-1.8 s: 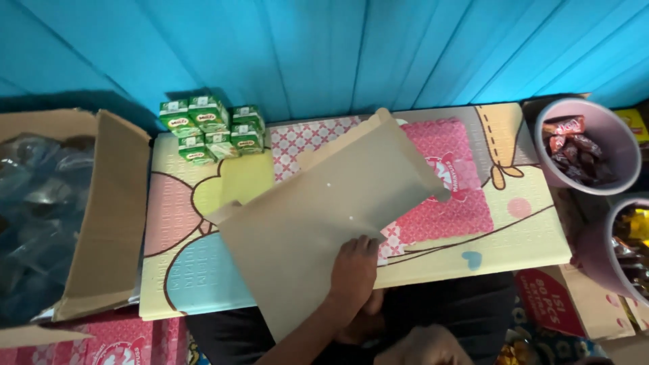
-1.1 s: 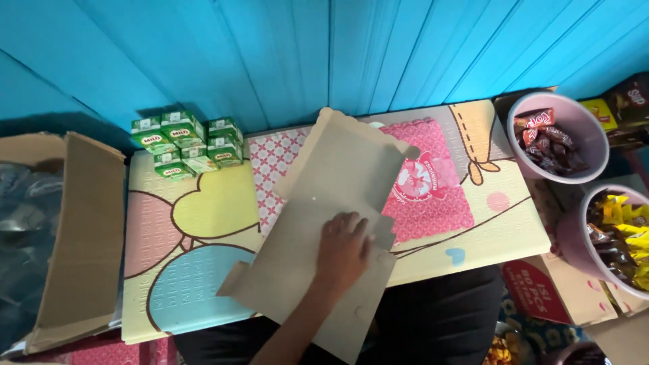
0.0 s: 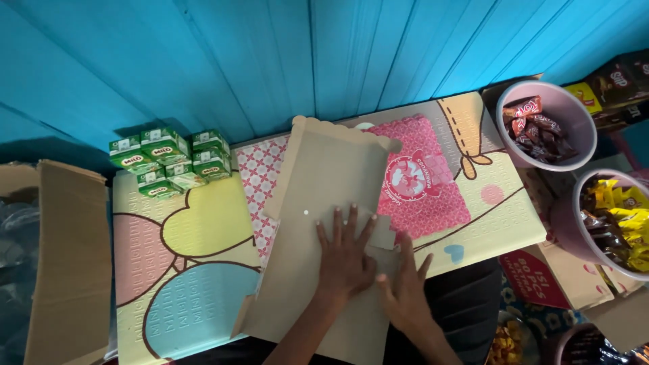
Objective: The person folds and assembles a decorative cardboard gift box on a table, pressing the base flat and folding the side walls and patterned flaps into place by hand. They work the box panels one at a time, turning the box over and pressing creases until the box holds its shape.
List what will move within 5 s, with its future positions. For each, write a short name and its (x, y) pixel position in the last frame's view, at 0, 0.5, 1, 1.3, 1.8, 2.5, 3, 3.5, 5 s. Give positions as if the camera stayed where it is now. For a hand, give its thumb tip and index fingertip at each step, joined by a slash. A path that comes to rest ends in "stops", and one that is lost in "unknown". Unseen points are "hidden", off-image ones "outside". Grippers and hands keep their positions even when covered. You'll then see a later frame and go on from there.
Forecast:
left hand: (371, 260)/(372, 217) (370, 256)/(372, 218) (369, 255)/(371, 219) (369, 257)/(369, 220) (369, 257)/(368, 223) (369, 266)/(367, 229) (373, 263)/(369, 229) (372, 266)/(370, 233) (371, 271)/(366, 237)
right hand: (379, 276)/(404, 239) (359, 277)/(390, 238) (356, 278)/(384, 235) (360, 278)/(386, 239) (345, 282)/(370, 237) (353, 276)/(375, 238) (348, 277)/(368, 237) (338, 280)/(357, 236) (344, 280)/(363, 239)

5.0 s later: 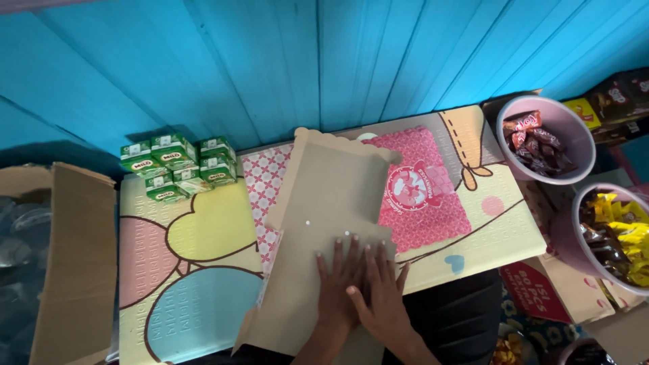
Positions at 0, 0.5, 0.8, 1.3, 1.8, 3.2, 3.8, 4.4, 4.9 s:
flat cardboard gift box blank: (322, 247) (324, 250) (322, 252) (322, 252) (325, 258) (282, 302) (257, 313) (251, 319) (279, 292)
left hand: (374, 284)/(369, 249) (373, 291)/(371, 254) (373, 292)/(368, 256) (370, 294)/(365, 256) (371, 306)/(363, 269) outside/(332, 358) (230, 353)/(224, 329) (246, 348)/(245, 312) (282, 278)/(266, 253)
right hand: (347, 292)/(366, 251) (347, 292)/(363, 250) (348, 294)/(363, 252) (351, 292)/(365, 253) (381, 278)/(386, 255) (293, 218)/(277, 215) unknown

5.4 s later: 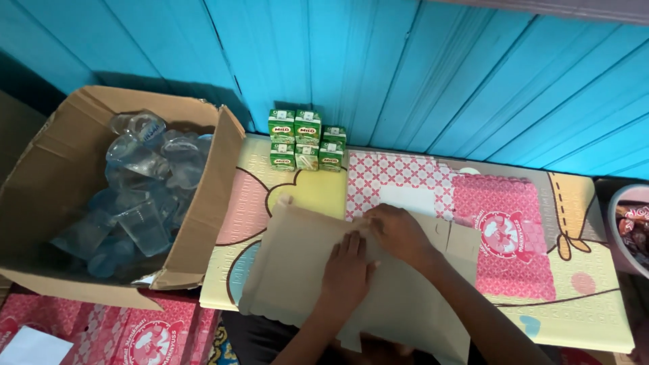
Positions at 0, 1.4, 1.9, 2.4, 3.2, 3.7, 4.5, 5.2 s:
left hand: (374, 265)/(361, 238) (374, 267)/(365, 237) (374, 264)/(365, 238) (376, 268)/(367, 240) (379, 269)/(368, 237) (380, 268)/(367, 238) (385, 268)/(373, 243) (365, 286)/(357, 254)
right hand: (377, 227)/(370, 223) (374, 234)/(370, 229) (373, 235)/(370, 230) (374, 240)/(367, 231) (383, 235)/(375, 234) (384, 234)/(372, 230) (383, 235)/(375, 239) (381, 248)/(368, 238)

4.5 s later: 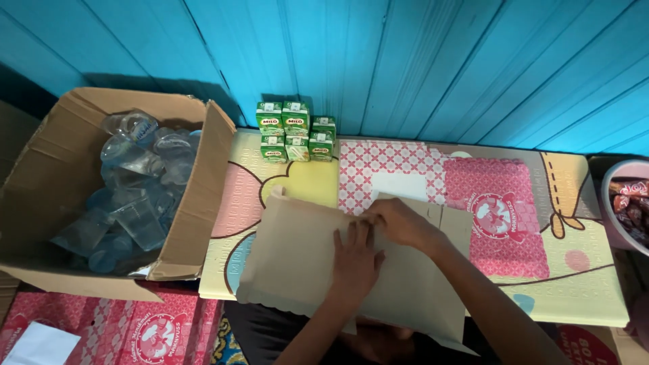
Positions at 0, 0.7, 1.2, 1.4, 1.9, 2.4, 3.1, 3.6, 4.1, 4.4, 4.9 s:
flat cardboard gift box blank: (358, 267) (358, 268) (358, 266) (359, 265) (361, 270) (445, 213) (452, 249) (452, 245) (456, 244) (453, 241) (446, 235)
left hand: (382, 251)/(369, 227) (363, 270)/(354, 239) (364, 268)/(354, 236) (367, 267)/(353, 236) (374, 280)/(354, 243) (389, 338)/(379, 294) (304, 306)/(295, 282) (304, 286)/(292, 266) (295, 277)/(288, 256) (306, 263)/(293, 254) (418, 275)/(421, 251)
right hand: (378, 219)/(370, 223) (377, 231)/(364, 222) (373, 238)/(363, 222) (373, 236)/(364, 223) (369, 222)/(362, 216) (528, 243)/(552, 229) (486, 313)/(482, 295) (476, 307)/(482, 286) (479, 303)/(486, 278) (480, 301)/(482, 275) (482, 297)/(470, 276)

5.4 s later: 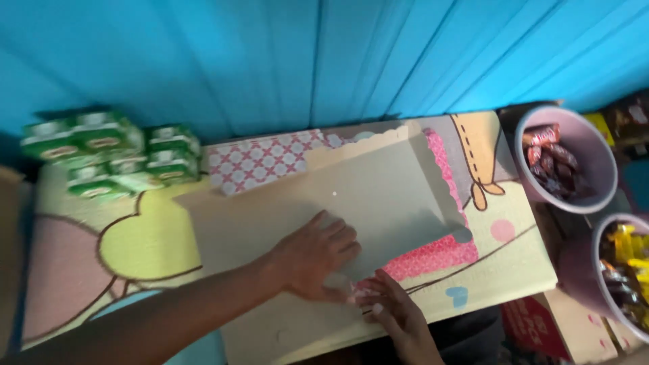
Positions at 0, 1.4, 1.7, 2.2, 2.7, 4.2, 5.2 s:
left hand: (350, 296)/(350, 251) (350, 260)/(356, 244) stops
right hand: (376, 310)/(377, 274) (363, 312)/(352, 276) (364, 318)/(350, 280) (366, 314)/(352, 277) (364, 308)/(355, 275) (382, 301)/(371, 268) (372, 304)/(358, 271)

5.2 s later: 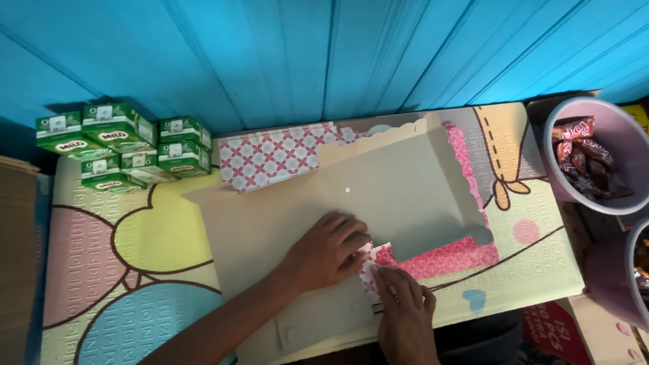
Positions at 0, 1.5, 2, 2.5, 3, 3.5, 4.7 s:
left hand: (363, 256)/(366, 243) (362, 255)/(365, 242) (362, 256)/(366, 243) (361, 256)/(366, 244) (363, 263)/(367, 236) (358, 251)/(365, 230) (361, 262)/(366, 224)
right hand: (384, 307)/(373, 271) (383, 307)/(371, 274) (389, 307)/(378, 271) (390, 304)/(382, 270) (381, 304)/(379, 269) (352, 340)/(380, 290) (391, 318)/(417, 266)

